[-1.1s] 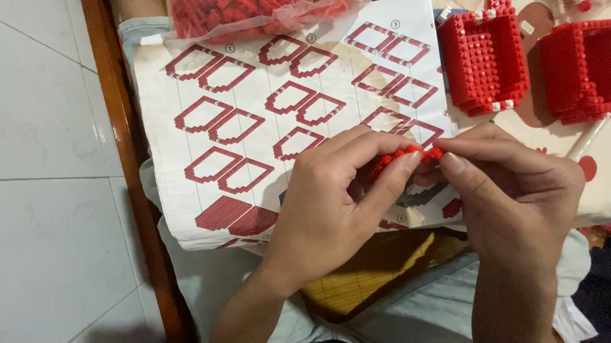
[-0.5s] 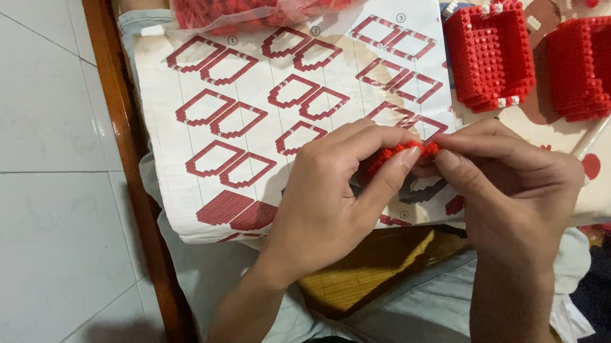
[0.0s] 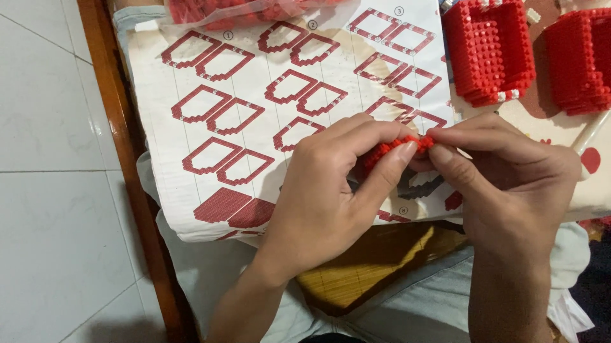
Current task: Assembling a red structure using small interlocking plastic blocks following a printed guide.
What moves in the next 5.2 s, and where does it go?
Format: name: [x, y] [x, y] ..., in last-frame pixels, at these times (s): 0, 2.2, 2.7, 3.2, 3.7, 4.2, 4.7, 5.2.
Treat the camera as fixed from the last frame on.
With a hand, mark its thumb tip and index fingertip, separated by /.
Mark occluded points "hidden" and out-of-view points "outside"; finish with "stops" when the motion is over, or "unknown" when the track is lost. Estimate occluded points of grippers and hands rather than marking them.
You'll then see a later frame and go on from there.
red block frame assembly: [391, 148] [387, 161] [388, 159] [386, 163] [381, 152] [382, 151] [385, 154] [370, 152]
small red brick: hidden hidden hidden hidden [480, 71] [452, 126] [451, 134] [442, 158]
left hand: [410, 150]/[415, 136] [412, 159]/[399, 165] [410, 159]/[403, 163] [410, 162]/[403, 163] [403, 153]/[401, 141] [411, 157]/[412, 140] [425, 168]/[423, 142] [416, 154]/[409, 146]

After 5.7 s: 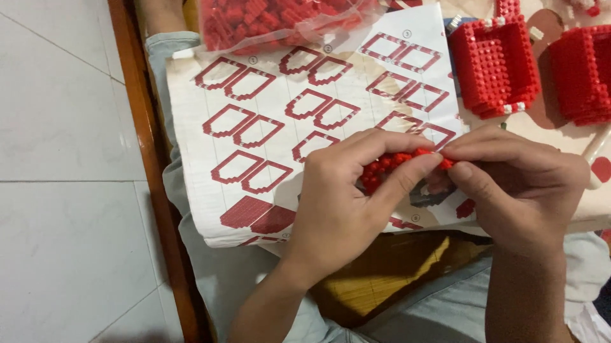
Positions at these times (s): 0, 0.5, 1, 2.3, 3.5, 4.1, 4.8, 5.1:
red block frame assembly: [393, 162] [391, 161] [388, 162] [379, 160] stops
small red brick: [446, 164] [439, 165] [437, 163] [426, 159] [425, 158] stops
left hand: [434, 164]/[431, 149] [432, 160]/[434, 142] [430, 161]/[432, 143] [420, 156]/[423, 137] [420, 152]/[422, 138] [420, 150]/[420, 135] [418, 153]/[421, 139] [421, 153]/[424, 141]
right hand: [450, 165]/[450, 146] [444, 166]/[444, 147] [444, 163]/[441, 148] [431, 158]/[431, 146] [429, 156]/[431, 145] [425, 154]/[429, 144] stops

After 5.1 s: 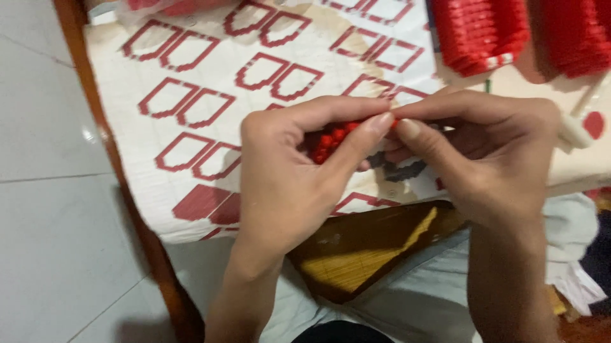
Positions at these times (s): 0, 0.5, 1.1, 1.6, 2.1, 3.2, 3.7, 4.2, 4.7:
red block frame assembly: [340, 133] [359, 153] [359, 136] [354, 135] [352, 138] [347, 134] [342, 131] [342, 130] [332, 121]
small red brick: [394, 124] [417, 139] [418, 129] [415, 125] [414, 124] [410, 122] [406, 115] [404, 112] [386, 101]
left hand: [387, 121]/[391, 106] [416, 141]/[410, 135] [400, 121]/[399, 138] [395, 119]/[400, 136] [394, 124]/[396, 130] [388, 120]/[391, 126] [383, 118]/[388, 118] [379, 117]/[386, 116] [369, 117]/[381, 92]
right hand: [396, 123]/[398, 111] [422, 158]/[428, 133] outside outside outside outside outside outside [436, 135]/[458, 92]

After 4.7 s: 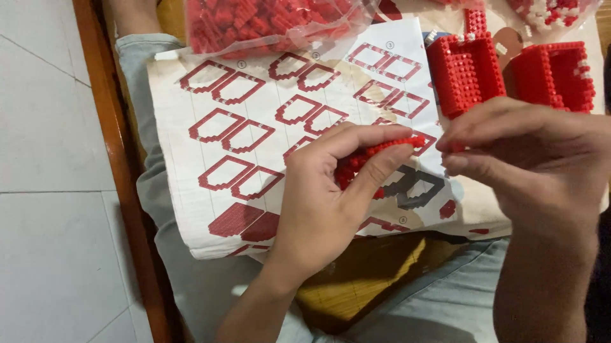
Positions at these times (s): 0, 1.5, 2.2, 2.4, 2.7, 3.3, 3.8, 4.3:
red block frame assembly: [372, 154] [383, 167] [381, 167] [380, 167] [381, 166] [385, 167] [383, 167] [394, 172]
small red brick: [456, 149] [429, 158] [425, 156] [428, 158] [425, 158] [420, 156] [416, 155] [431, 164]
left hand: [407, 154]/[410, 135] [416, 164]/[421, 153] [416, 163]/[420, 150] [416, 162]/[420, 151] [417, 163]/[421, 150] [409, 162]/[411, 155] [404, 164]/[410, 162] [420, 170]/[423, 180]
right hand: [444, 171]/[463, 139] [432, 165]/[438, 152] [429, 161]/[435, 144] [430, 163]/[436, 150] [427, 162]/[434, 151] [421, 158]/[424, 146] [418, 163]/[419, 150] [430, 168]/[429, 153]

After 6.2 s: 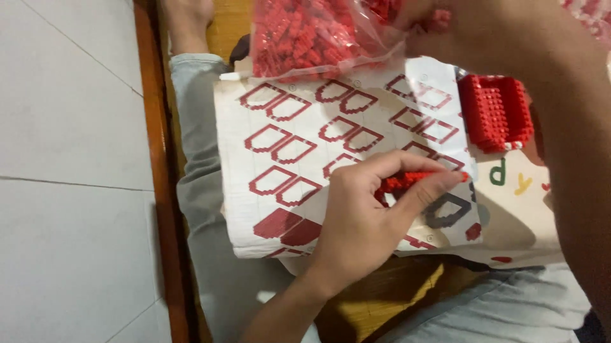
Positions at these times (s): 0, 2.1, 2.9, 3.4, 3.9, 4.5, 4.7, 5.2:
red block frame assembly: [416, 179] [416, 191] [415, 190] [416, 178] [420, 165] [419, 172] stops
small red brick: hidden hidden [523, 121] [470, 169] [464, 162] [454, 160] stops
left hand: [454, 180]/[450, 177] [455, 193]/[452, 195] [452, 194]/[451, 189] [457, 182]/[454, 162] [449, 166]/[454, 155] [454, 171]/[455, 163] stops
right hand: [414, 45]/[398, 35] [408, 46]/[422, 52] [491, 132]/[490, 143] [466, 177]/[466, 157] [472, 166]/[470, 151] [463, 159]/[464, 150] stops

